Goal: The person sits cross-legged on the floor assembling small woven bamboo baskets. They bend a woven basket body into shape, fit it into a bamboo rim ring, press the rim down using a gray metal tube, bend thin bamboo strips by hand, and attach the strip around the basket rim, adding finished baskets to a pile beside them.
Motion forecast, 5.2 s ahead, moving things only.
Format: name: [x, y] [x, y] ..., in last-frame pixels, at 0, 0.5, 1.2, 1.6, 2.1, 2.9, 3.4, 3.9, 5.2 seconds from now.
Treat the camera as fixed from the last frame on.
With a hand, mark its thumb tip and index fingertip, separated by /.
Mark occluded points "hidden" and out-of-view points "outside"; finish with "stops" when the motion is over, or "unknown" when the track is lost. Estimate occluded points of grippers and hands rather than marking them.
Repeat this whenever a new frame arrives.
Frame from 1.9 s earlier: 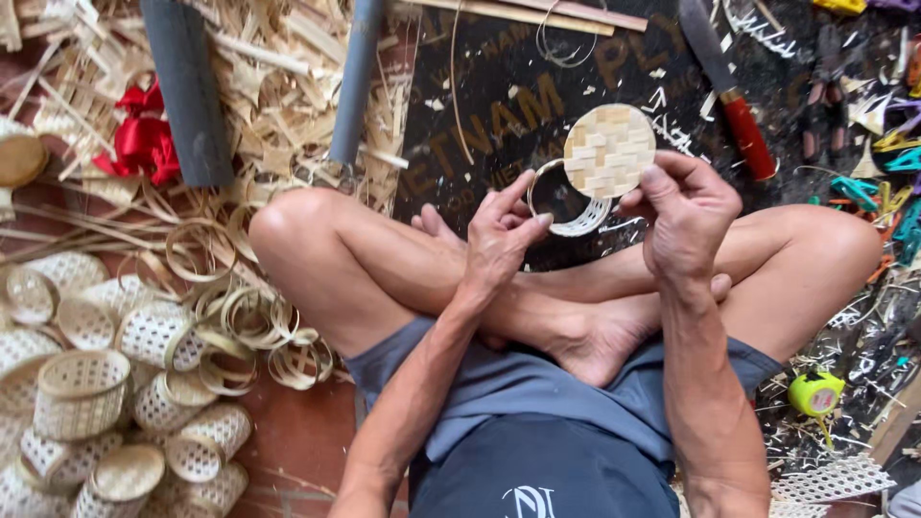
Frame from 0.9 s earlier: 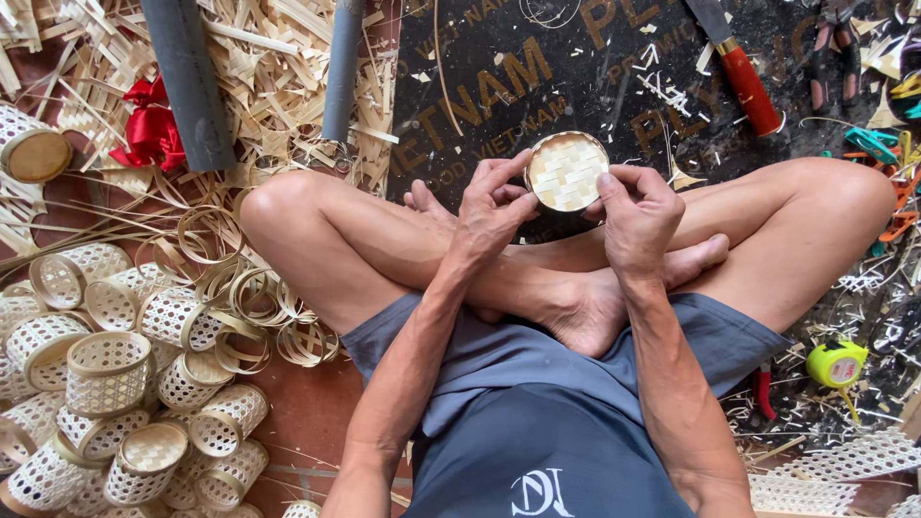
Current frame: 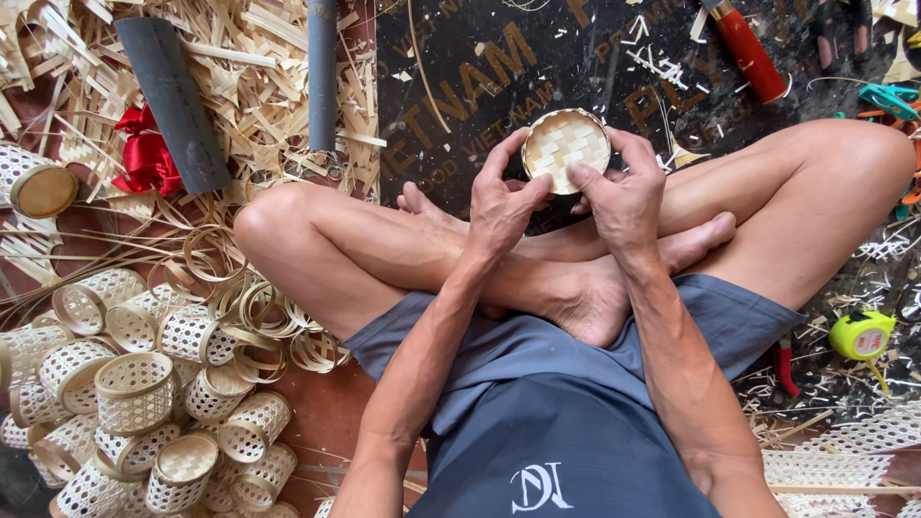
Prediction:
white open-weave bamboo basket body: [566, 152] [569, 152] [566, 142] [565, 146] [559, 144] [574, 160] [577, 153] [580, 154] [561, 216]
round woven bamboo disc: [566, 152] [569, 152] [566, 144] [565, 148] [559, 145] [574, 166] [576, 155] [579, 157] [570, 259]
left hand: [549, 177]/[527, 131] [554, 183]/[529, 133] [539, 167]/[532, 111] [537, 176]/[530, 118] [527, 157]/[522, 106] [555, 132]/[555, 109] [552, 129]/[548, 100] [554, 130]/[546, 101] [539, 255]/[533, 244]
right hand: [575, 166]/[598, 133] [574, 159]/[601, 138] [572, 159]/[603, 107] [571, 164]/[600, 113] [562, 163]/[593, 105] [573, 133]/[572, 112] [593, 125]/[594, 106] [592, 124]/[592, 101] [595, 249]/[605, 231]

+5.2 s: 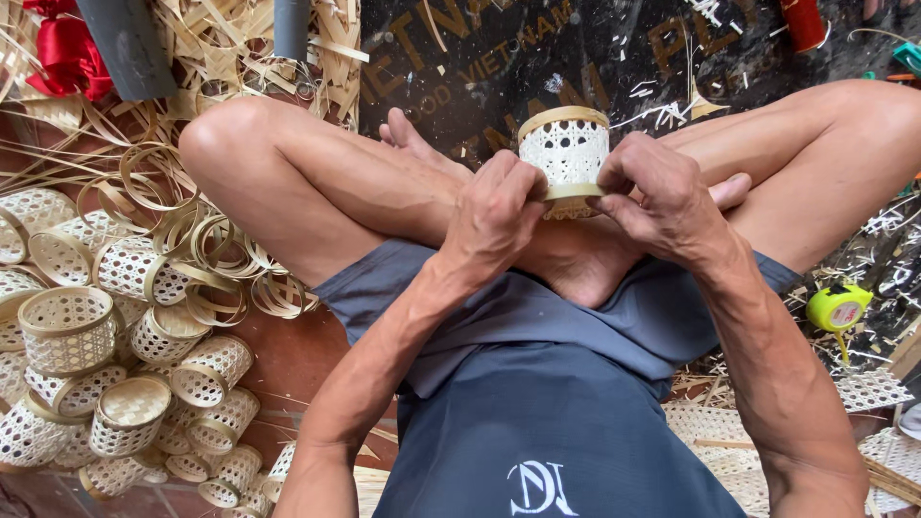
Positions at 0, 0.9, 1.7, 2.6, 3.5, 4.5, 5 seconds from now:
white open-weave bamboo basket body: [564, 158] [568, 137] [565, 88] [514, 253] [542, 335] [530, 286] [571, 120]
round woven bamboo disc: [570, 207] [568, 138] [568, 106] hidden [559, 351] [538, 288] [574, 125]
left hand: [535, 202]/[531, 188] [547, 141]/[528, 93] [546, 119]/[525, 125] [543, 303]/[528, 172] [500, 397]/[552, 296] [507, 352]/[538, 222] [558, 92]/[549, 69]
right hand: [597, 199]/[611, 179] [580, 160]/[605, 115] [578, 130]/[613, 75] [572, 225]/[564, 178] [584, 330]/[581, 309] [576, 281]/[576, 263] [603, 85]/[600, 73]

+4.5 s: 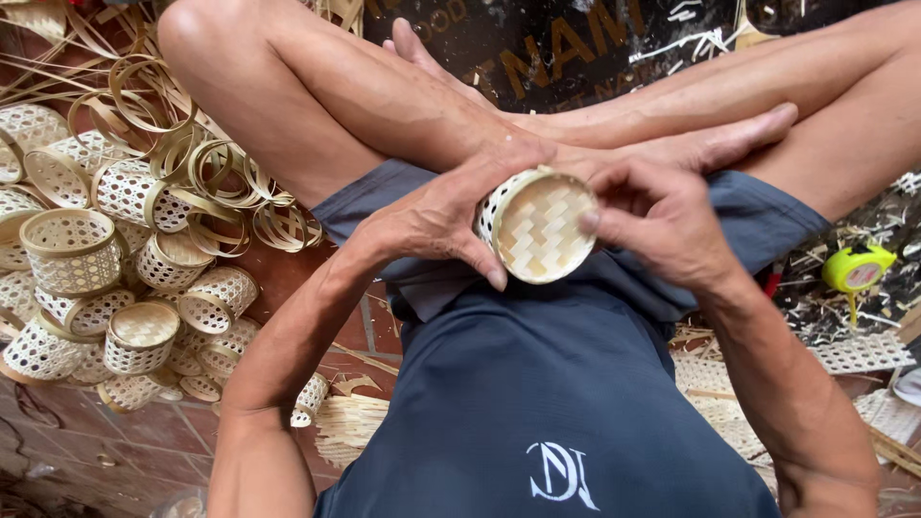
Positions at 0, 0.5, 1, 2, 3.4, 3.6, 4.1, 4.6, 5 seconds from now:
white open-weave bamboo basket body: [537, 224] [597, 40] [600, 52] [595, 51] [610, 45] [605, 66] [603, 70] [605, 59] [600, 49]
round woven bamboo disc: [545, 227] [600, 47] [601, 58] [595, 54] [609, 52] [605, 69] [603, 73] [605, 64] [599, 53]
left hand: [508, 290]/[550, 155] [586, 5]/outside [612, 3]/outside [559, 29]/[554, 8] [564, 43]/[565, 15] [581, 13]/outside outside [567, 69]/[555, 55] [570, 79]/[549, 43]
right hand: [585, 222]/[587, 204] outside [619, 9]/outside [648, 19]/[646, 8] [639, 58]/[653, 10] [647, 10]/outside [633, 9]/outside [635, 67]/[657, 49] [622, 78]/[651, 39]

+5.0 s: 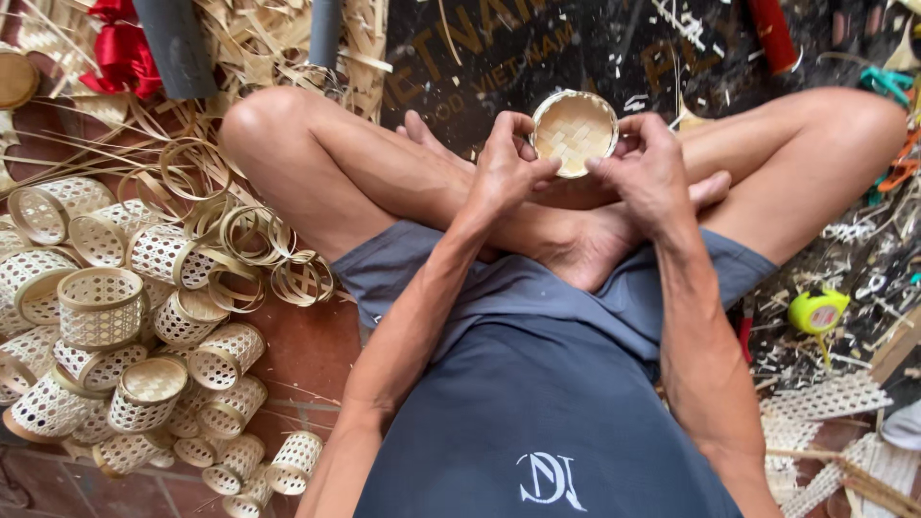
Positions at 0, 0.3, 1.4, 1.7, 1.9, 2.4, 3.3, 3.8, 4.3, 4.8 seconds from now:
thin curved bamboo strip: [446, 24] [446, 24] [503, 13] [593, 137] [611, 158] [615, 146] [659, 168] [630, 121] [602, 76] [602, 74]
left hand: [552, 156]/[533, 130] [552, 149]/[530, 119] [502, 77]/[498, 89] [529, 199]/[523, 204] [510, 204]/[519, 198] [443, 150]/[471, 142] [518, 170]/[533, 139] [545, 226]/[557, 210] [555, 181]/[560, 169] [568, 155]/[566, 154]
right hand: [594, 155]/[614, 127] [586, 149]/[606, 117] [678, 80]/[680, 62] [689, 28]/[689, 7] [706, 87]/[727, 66] [772, 99]/[755, 79] [798, 145]/[775, 143] [643, 206]/[645, 186] [603, 180]/[608, 172] [604, 178]/[605, 169]

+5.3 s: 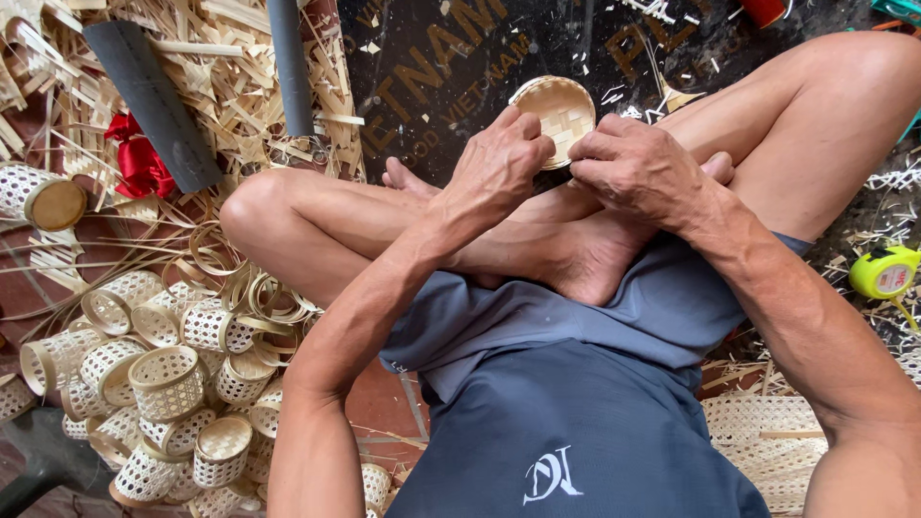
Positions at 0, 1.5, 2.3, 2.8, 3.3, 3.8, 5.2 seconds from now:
white open-weave bamboo basket body: [553, 121] [569, 128] [559, 132] [547, 154] stops
round woven bamboo disc: [555, 125] [571, 134] [560, 135] [549, 158] stops
thin curved bamboo strip: [557, 81] [567, 92] [565, 91] [610, 66] [728, 96] [865, 127] [735, 191]
red-handled pruning shears: [799, 312] [799, 312] [799, 312] [799, 312] [799, 312] [845, 323] [788, 392]
left hand: [531, 166]/[533, 162] [545, 194]/[559, 162] [538, 196]/[552, 169] [569, 239]/[583, 228] [643, 225]/[656, 213] [872, 235]/[876, 228] [758, 321]/[758, 310]
right hand: [592, 183]/[582, 177] [591, 200]/[585, 183] [587, 204]/[583, 179] [701, 25]/[669, 27] outside [797, 293]/[811, 265] [740, 380]/[783, 341]

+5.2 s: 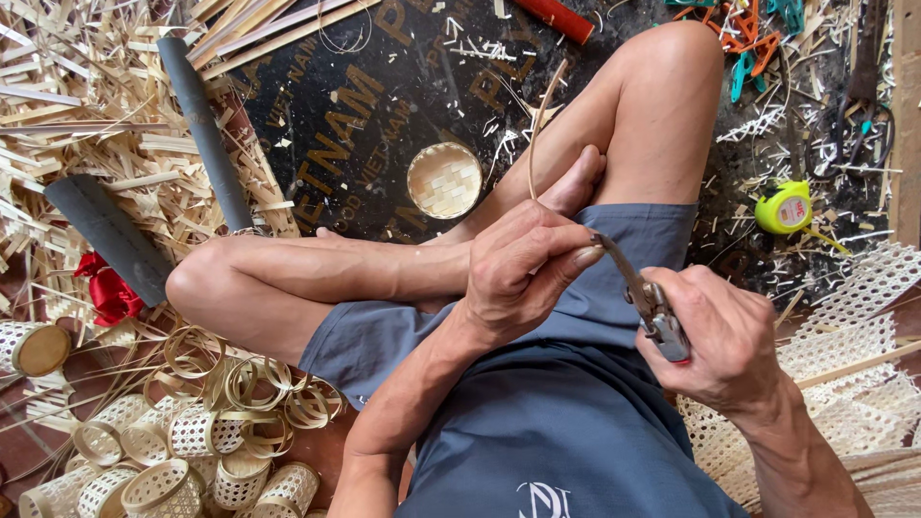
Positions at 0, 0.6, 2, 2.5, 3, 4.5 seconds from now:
white open-weave bamboo basket body: [445, 180] [445, 180] [447, 163] [447, 163] [449, 162] [443, 155]
round woven bamboo disc: [445, 181] [445, 181] [450, 168] [448, 166] [450, 166] [442, 158]
thin curved bamboo strip: [532, 148] [455, 192] [432, 136] [432, 134] [433, 135] [427, 129]
red-handled pruning shears: [651, 305] hidden hidden hidden hidden [630, 237]
left hand: [599, 250]/[589, 238] [326, 281]/[347, 280] [442, 233]/[445, 205] [443, 204]/[441, 197] [446, 218]/[442, 203] [428, 220]/[432, 194]
right hand: [651, 322]/[658, 270] [691, 201]/[713, 172] [477, 217]/[469, 202] [477, 213]/[466, 199] [476, 210]/[464, 197] [452, 183]/[454, 185]

